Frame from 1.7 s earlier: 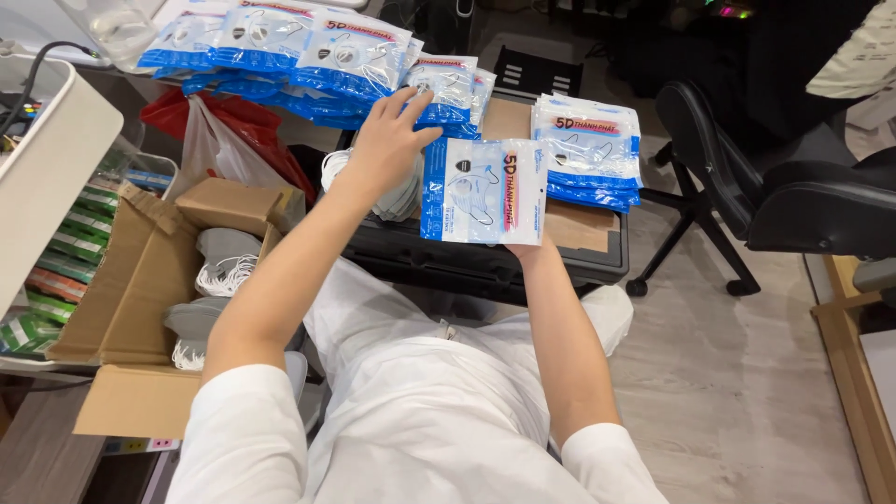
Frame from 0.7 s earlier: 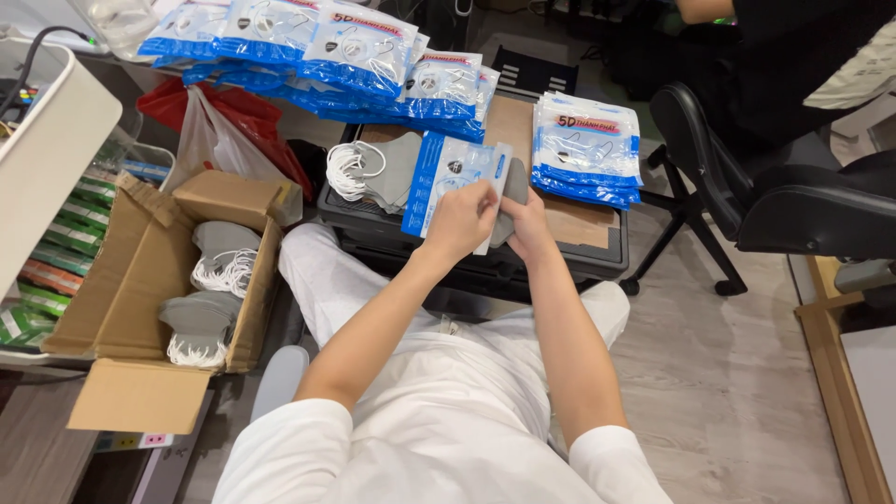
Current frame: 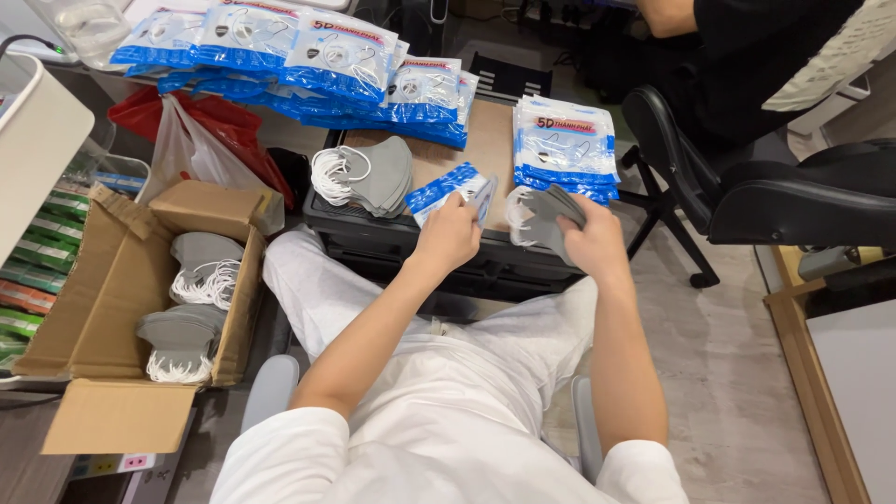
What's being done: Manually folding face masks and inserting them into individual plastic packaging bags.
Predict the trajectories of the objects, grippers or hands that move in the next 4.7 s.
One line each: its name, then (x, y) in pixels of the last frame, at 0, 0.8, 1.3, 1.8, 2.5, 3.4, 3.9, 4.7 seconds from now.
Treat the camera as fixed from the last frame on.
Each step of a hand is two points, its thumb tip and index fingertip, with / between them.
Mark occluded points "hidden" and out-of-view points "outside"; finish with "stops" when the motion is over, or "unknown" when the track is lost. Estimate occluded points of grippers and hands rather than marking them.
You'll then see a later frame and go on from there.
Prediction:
blue and white plastic mask bag: (451, 193) (464, 196) (473, 207) (496, 212) (476, 216) (464, 268) (464, 278) (461, 279)
bunch of grey face masks: (549, 221) (516, 237) (522, 245) (528, 241) hidden hidden hidden hidden
left hand: (471, 224)/(472, 226) (496, 245)/(506, 213) (496, 253)/(516, 218) (506, 256)/(518, 236) (511, 246)/(518, 230) (441, 242)/(441, 237) (469, 256)/(464, 269) (453, 254)/(447, 267)
right hand: (562, 219)/(557, 199) (506, 239)/(507, 231) (513, 227)/(533, 220) (510, 232)/(513, 229) (511, 228)/(511, 220) (505, 259)/(507, 255) (467, 264)/(471, 261) (476, 265)/(478, 271)

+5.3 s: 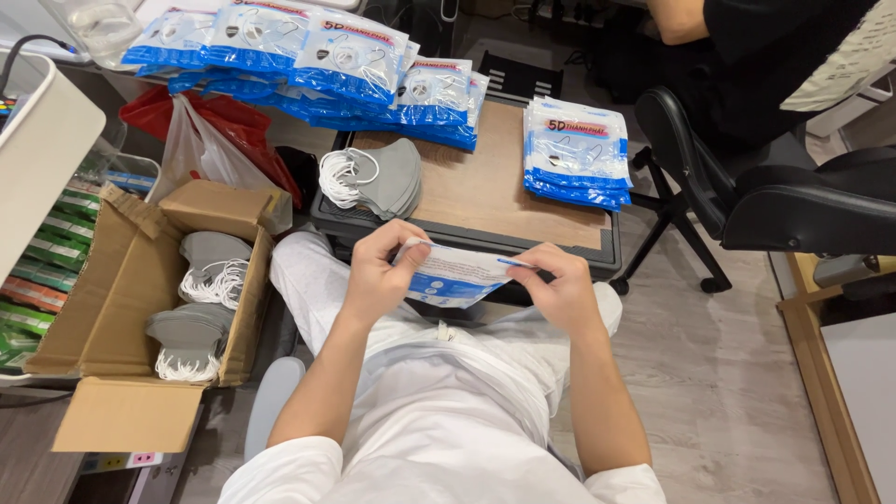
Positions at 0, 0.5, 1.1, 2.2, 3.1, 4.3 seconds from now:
blue and white plastic mask bag: (459, 274) (472, 265) (479, 207) (444, 80) stops
left hand: (429, 240)/(422, 255) (428, 233)/(424, 249) (455, 247)/(438, 222) (448, 123)/(444, 96) (400, 189)/(386, 168) (415, 183)/(390, 140)
right hand: (510, 267)/(509, 269) (480, 293)/(489, 252) (481, 227)/(475, 203) (509, 205)/(511, 201) (493, 202)/(496, 194) (483, 192)/(481, 184)

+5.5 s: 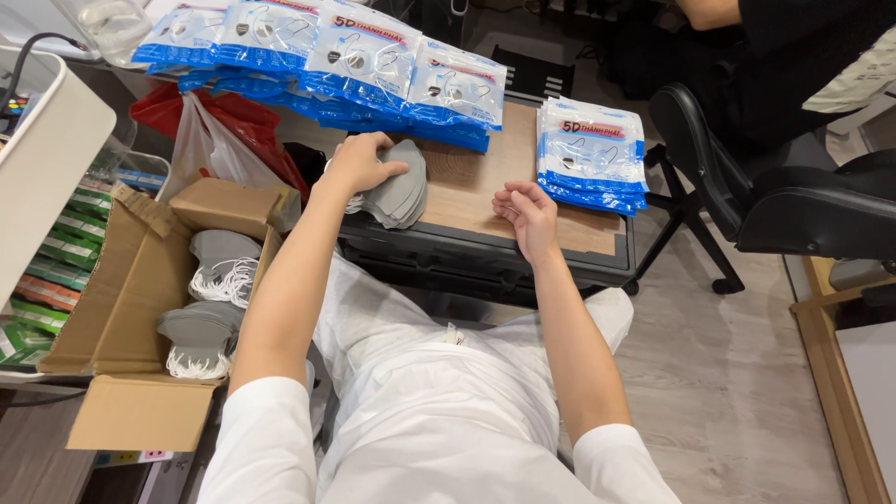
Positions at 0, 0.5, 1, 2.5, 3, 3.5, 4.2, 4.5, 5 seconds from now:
grey face mask: (395, 179) (464, 184) (500, 219) (500, 211) (501, 213) (499, 213) (511, 227) hidden hidden
grey face mask: hidden hidden (390, 180) (403, 180) (406, 176) (403, 177) (477, 193) (503, 215) (508, 219)
left hand: (408, 166)/(391, 147) (470, 156)/(467, 142) (511, 191)/(506, 181) (412, 177)/(393, 149) (413, 178)/(395, 145) (400, 157)/(393, 153) (475, 157)/(483, 161) (505, 183)/(505, 181) (509, 187)/(498, 185)
right hand: (512, 191)/(506, 185) (548, 177)/(501, 179) (500, 203)/(500, 193) (500, 203)/(501, 193) (499, 203)/(503, 191) (500, 203)/(503, 191) (505, 195)/(500, 187) (518, 193)/(505, 187) (540, 181)/(500, 180)

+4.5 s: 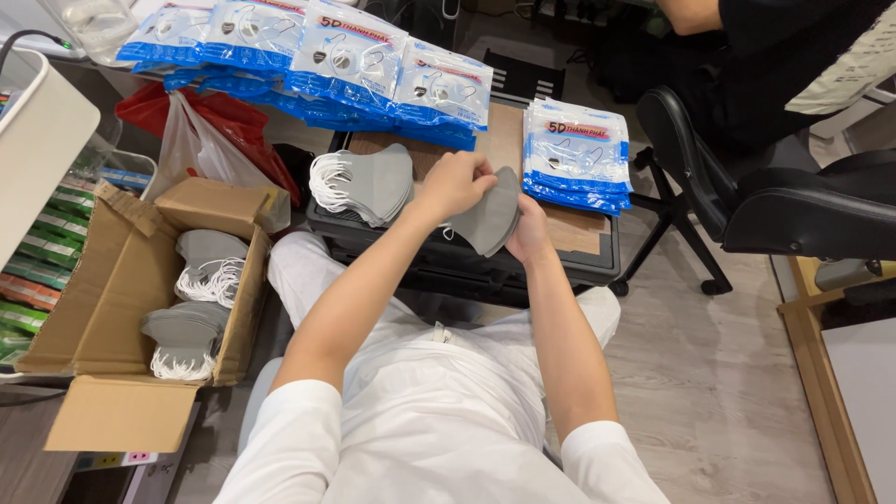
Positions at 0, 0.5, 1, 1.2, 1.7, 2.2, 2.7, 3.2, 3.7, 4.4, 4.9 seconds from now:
grey face mask: (375, 181) (375, 181) (375, 181) (375, 181) (375, 181) (375, 181) (375, 181) (389, 178) (389, 177) (493, 210) (493, 212)
left hand: (491, 181)/(491, 179) (496, 185)/(484, 183) (495, 185)/(486, 182) (495, 182)/(487, 180) (492, 184)/(484, 179) (494, 187)/(483, 178) (461, 158)/(456, 156) (390, 169)/(375, 152) (382, 156)/(376, 151) (494, 181)/(491, 178) (492, 187)/(490, 174)
right hand: (505, 192)/(493, 185) (526, 179)/(487, 179) (491, 204)/(489, 192) stops

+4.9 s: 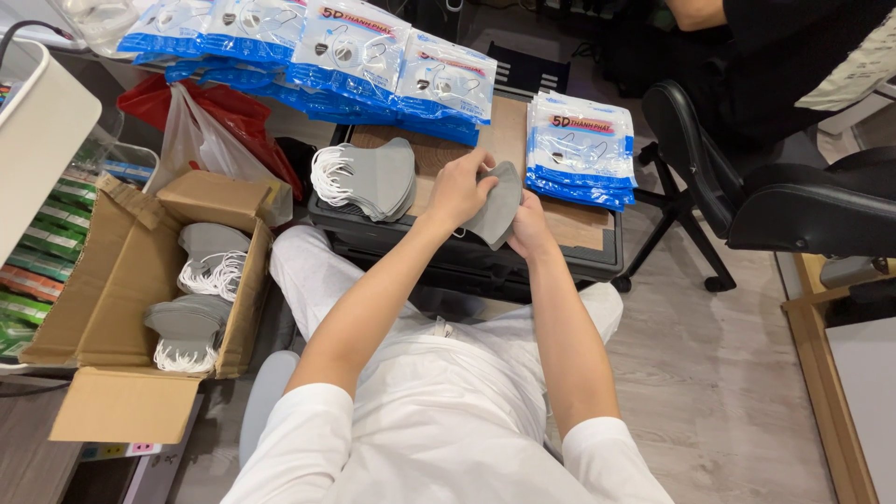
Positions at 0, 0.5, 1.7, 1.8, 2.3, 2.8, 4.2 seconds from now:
grey face mask: (379, 174) (379, 174) (379, 174) (393, 177) (388, 174) (451, 186) (488, 212)
left hand: (494, 181)/(492, 168) (497, 181)/(490, 176) (408, 150)/(405, 147) (393, 153)/(387, 143) (388, 157)/(380, 142) (445, 147)/(449, 140) (496, 178)/(495, 169)

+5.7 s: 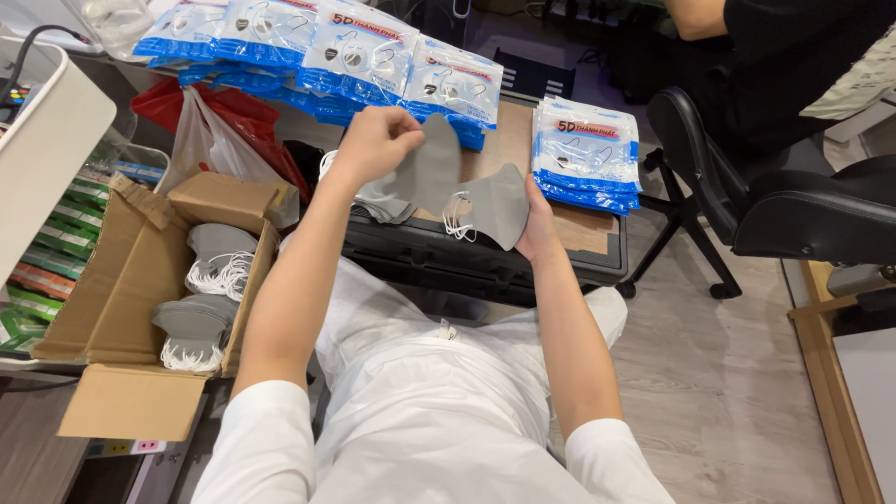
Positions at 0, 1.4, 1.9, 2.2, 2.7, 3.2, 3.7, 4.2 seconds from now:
grey face mask: (427, 165) (495, 205) (495, 204) (496, 204) hidden hidden hidden hidden
grey face mask: hidden (367, 174) (399, 177) (403, 171) (498, 199) (508, 207) (503, 209) (496, 203)
left hand: (419, 138)/(419, 134) (440, 152)/(437, 152) (400, 162)/(384, 148) (403, 150)/(393, 146) (497, 174)/(489, 164) (502, 182)/(492, 178) (506, 184)/(490, 180) (429, 151)/(423, 148)
right hand: (529, 174)/(496, 178) (499, 197)/(499, 187) (498, 196)/(499, 187) (499, 195)/(500, 187) (540, 172)/(494, 175) (541, 171)/(495, 171) (503, 192)/(503, 189) (501, 194)/(502, 188)

